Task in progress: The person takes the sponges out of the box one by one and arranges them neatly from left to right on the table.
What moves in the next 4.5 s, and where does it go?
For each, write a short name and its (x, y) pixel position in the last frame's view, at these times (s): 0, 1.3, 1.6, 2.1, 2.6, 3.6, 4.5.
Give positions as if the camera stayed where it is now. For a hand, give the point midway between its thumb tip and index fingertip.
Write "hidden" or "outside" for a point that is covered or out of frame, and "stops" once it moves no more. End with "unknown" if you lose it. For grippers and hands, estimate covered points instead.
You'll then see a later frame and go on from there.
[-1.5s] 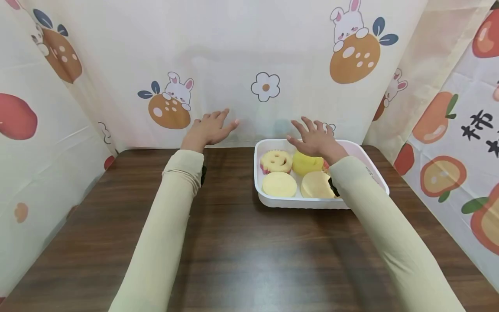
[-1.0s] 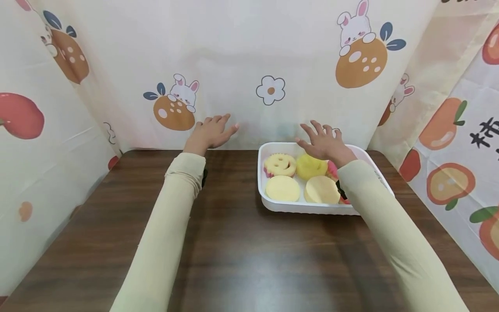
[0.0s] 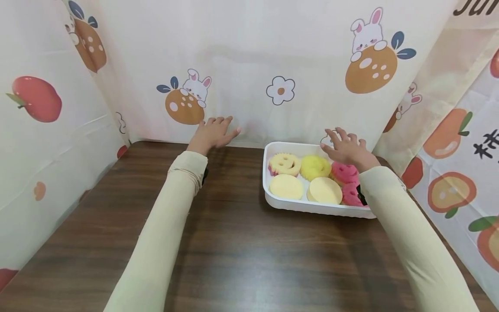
right hand: (325, 137) (358, 151) (362, 154) (365, 159) (374, 161) (375, 166) (376, 166)

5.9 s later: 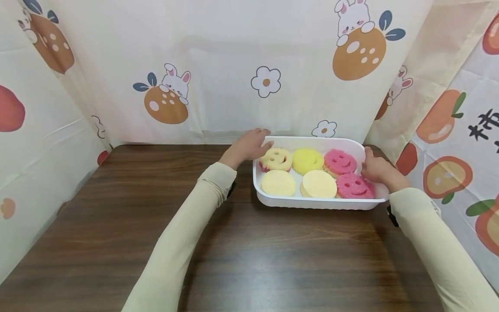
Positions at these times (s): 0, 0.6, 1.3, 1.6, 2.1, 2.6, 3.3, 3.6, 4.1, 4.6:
left hand: (272, 138) (278, 139) (284, 144) (285, 146) stops

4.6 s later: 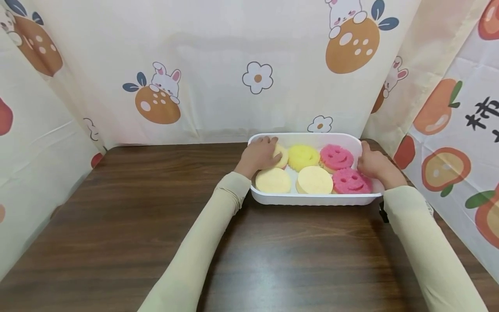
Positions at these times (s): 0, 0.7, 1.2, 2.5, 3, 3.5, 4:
left hand: (279, 147) (279, 147) (278, 149) (278, 142) (279, 141) (278, 140) (276, 136)

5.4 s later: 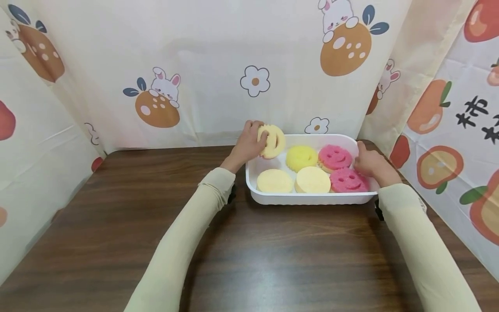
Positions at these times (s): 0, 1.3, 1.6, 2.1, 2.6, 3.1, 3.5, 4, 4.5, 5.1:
pale yellow and pink smiley sponge: (270, 141) (255, 137) (254, 134) (254, 130) (243, 130) (236, 130) (228, 132) (222, 136) (216, 138) (207, 140)
left hand: (265, 128) (250, 121) (249, 119) (248, 115) (237, 115) (230, 115) (222, 118) (216, 121) (210, 122) (200, 125)

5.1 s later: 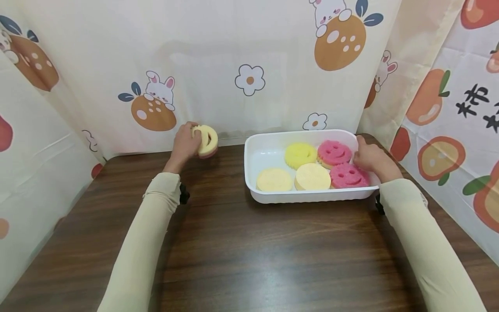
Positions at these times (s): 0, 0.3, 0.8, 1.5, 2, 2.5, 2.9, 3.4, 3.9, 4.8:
pale yellow and pink smiley sponge: (203, 141) (199, 143) (191, 147) (181, 153) (171, 158) (163, 162) (158, 165) (155, 169) (154, 171) (155, 173)
left hand: (196, 127) (192, 129) (182, 133) (170, 139) (158, 144) (151, 149) (146, 152) (142, 156) (142, 160) (140, 163)

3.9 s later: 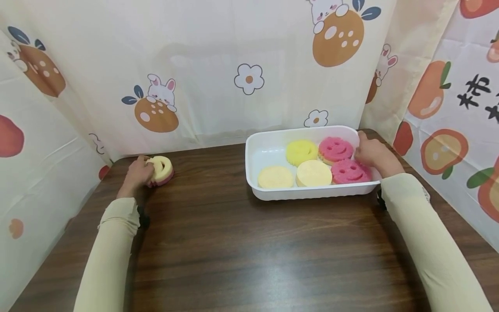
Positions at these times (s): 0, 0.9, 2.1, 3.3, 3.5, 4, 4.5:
left hand: (146, 161) (144, 164) (150, 153) (171, 138) (177, 136) (189, 133) (199, 129)

